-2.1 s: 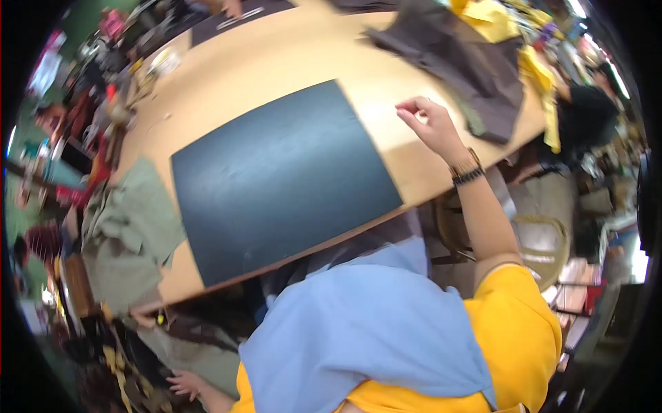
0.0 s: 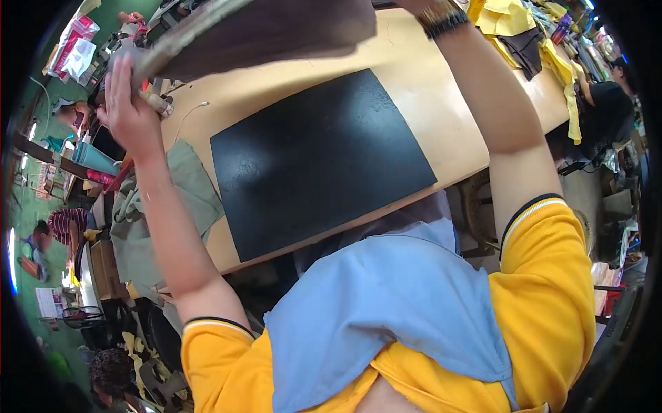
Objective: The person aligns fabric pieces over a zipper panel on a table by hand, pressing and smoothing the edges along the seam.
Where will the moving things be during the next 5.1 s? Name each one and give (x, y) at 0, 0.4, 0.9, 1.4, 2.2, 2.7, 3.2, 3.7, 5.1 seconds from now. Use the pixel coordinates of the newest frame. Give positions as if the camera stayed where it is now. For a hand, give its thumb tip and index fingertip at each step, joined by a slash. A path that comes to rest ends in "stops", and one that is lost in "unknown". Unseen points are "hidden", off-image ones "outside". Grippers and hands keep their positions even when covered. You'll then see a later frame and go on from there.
grey fabric panel with green zipper: (264, 31) (303, 120) (302, 121) (301, 117) (301, 117) (301, 117) (301, 117) (313, 105) (311, 111)
left hand: (131, 88)/(129, 53) (286, 196)/(267, 159) (317, 168)/(283, 125) (315, 168)/(280, 127) unknown
right hand: outside (402, 120)/(392, 105) (335, 142)/(333, 130) (343, 108)/(344, 105) (330, 125)/(326, 123) (379, 110)/(381, 104) (360, 131)/(363, 124) (419, 75)/(424, 71) (348, 179)/(341, 137)

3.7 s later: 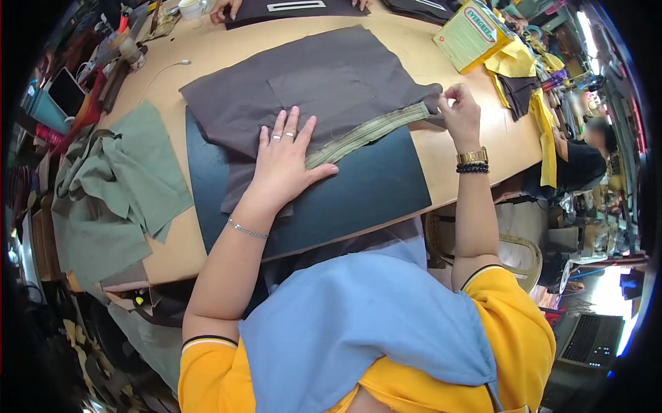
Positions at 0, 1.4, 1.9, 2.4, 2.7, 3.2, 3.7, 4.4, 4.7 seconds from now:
green fabric piece: hidden (101, 189) (49, 193) (302, 205) (398, 256) (290, 213) (300, 215) (331, 224) (340, 222)
left hand: (334, 170)/(310, 117) (85, 187)/(67, 212) unknown
right hand: (437, 97)/(442, 94) (347, 188)/(349, 140) (347, 186)/(349, 138) (368, 284)/(353, 278) (417, 271)/(429, 254) (387, 174)/(394, 168) (378, 174)/(384, 170) (338, 202)/(340, 187) (380, 168)/(378, 165)

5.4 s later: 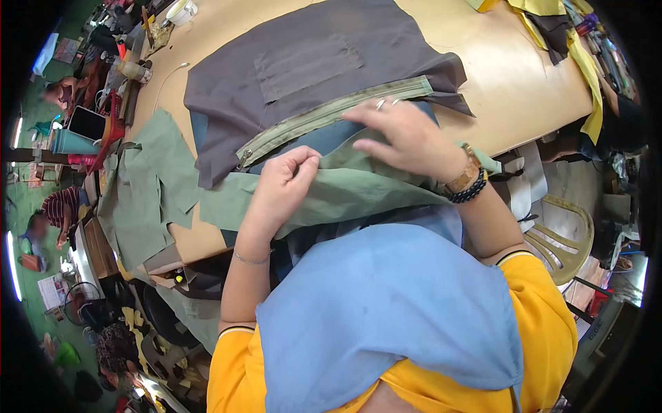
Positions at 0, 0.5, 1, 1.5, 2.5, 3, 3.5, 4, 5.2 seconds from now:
green fabric piece: (346, 191) (333, 191) (359, 189) (374, 177) (351, 170) (344, 169) (344, 171) (359, 172) (346, 164)
left hand: (317, 162)/(318, 168) (222, 206)/(215, 192) (330, 158)/(333, 160) (330, 156)/(329, 159) (320, 128)/(313, 130) (318, 124)/(308, 125) (319, 121)/(306, 125) (361, 156)/(345, 122) (399, 159)/(370, 107)
right hand: (358, 136)/(356, 122) (364, 151)/(371, 157) (394, 144)/(390, 139) (481, 80)/(469, 55) (352, 116)/(358, 110) (351, 113)/(360, 108) (351, 112)/(357, 108) (357, 111)/(364, 106) (401, 98)/(403, 93)

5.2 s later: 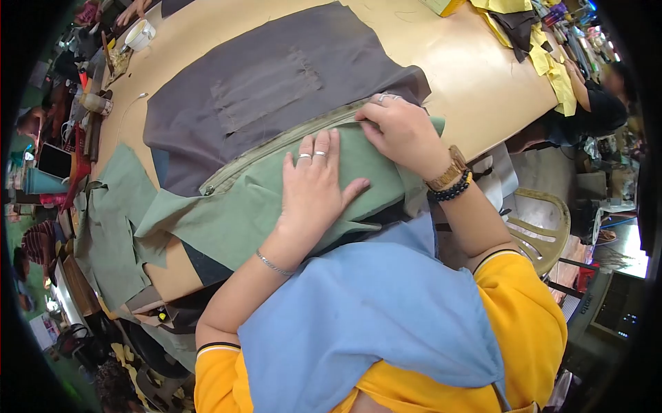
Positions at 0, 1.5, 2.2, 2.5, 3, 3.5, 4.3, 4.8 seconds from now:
green fabric piece: (310, 191) (301, 184) (295, 189) (284, 191) (283, 200) stops
green fabric piece: hidden hidden hidden hidden (121, 217) (91, 244) (123, 181) (103, 100)
left hand: (364, 182)/(331, 132) (392, 178)/(360, 118) (392, 177)/(367, 116) (393, 174)/(364, 118) (102, 201)/(88, 209) (72, 240)/(77, 239) (123, 252)/(114, 257) (121, 244)/(117, 254)
right hand: (362, 120)/(364, 114) (392, 111)/(394, 105) (392, 110)/(397, 111) (387, 109)/(383, 104) (376, 142)/(378, 116) (320, 161)/(307, 129) (126, 114)/(127, 121) unknown

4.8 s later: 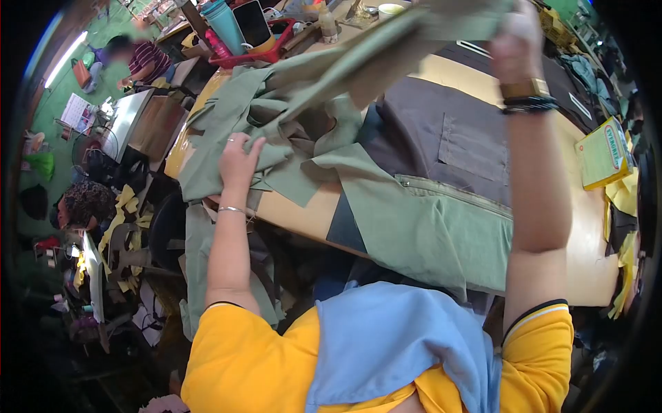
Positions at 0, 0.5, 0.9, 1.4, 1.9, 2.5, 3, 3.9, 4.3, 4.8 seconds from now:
green fabric piece: (398, 46) (587, 191) (581, 212) (578, 221) stops
bunch of green fabric pieces: (259, 129) (259, 129) (259, 133) (261, 132) (262, 130) (263, 79) (173, 128) (162, 124) (224, 61) (304, 92)
left hand: (263, 140)/(248, 141) (242, 134)/(237, 128) (243, 165)/(233, 153) (192, 159)/(188, 159) (249, 114)/(227, 100) outside (78, 33)/(87, 30) (103, 131)/(98, 129) (192, 46)/(182, 34) (436, 203)/(446, 179)
right hand: outside (640, 227)/(639, 222) (582, 255)/(585, 255) (575, 251)/(577, 250) (573, 249)/(576, 251) (573, 250)/(578, 252) (572, 251)/(577, 251) (571, 250)/(577, 252) (572, 252)/(576, 251) (562, 242)/(566, 243)

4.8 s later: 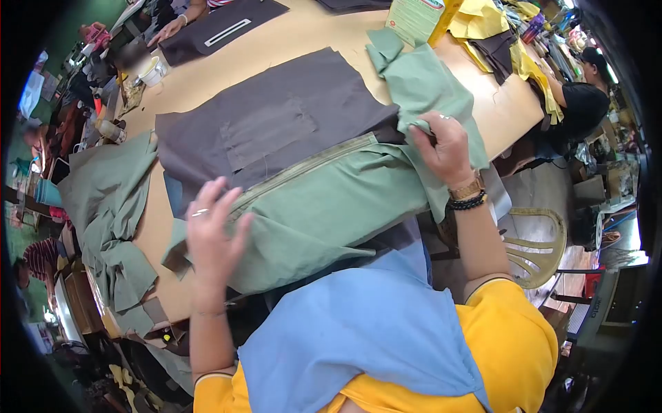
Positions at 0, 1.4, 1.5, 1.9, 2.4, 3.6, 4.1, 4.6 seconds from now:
grey fabric panel with green zipper: (267, 134) (251, 237) (251, 234) (267, 184) (152, 180) stops
green fabric piece: (316, 212) (273, 126) (275, 120) (230, 105) (248, 128) (243, 149) (245, 145) (246, 143)
left hand: (246, 216)/(234, 191) (206, 175)/(212, 162) (208, 166)/(208, 163) (165, 154)/(168, 142) (194, 230)/(195, 218) (174, 228)/(161, 214) (197, 226)/(193, 215) (188, 221)/(196, 214)
right hand: (410, 127)/(419, 123) (316, 194)/(324, 181) (328, 186)/(333, 178) (327, 74)/(311, 68) (356, 142)/(350, 128) (318, 184)/(310, 144) (228, 235)/(214, 209) (230, 234)/(218, 211)

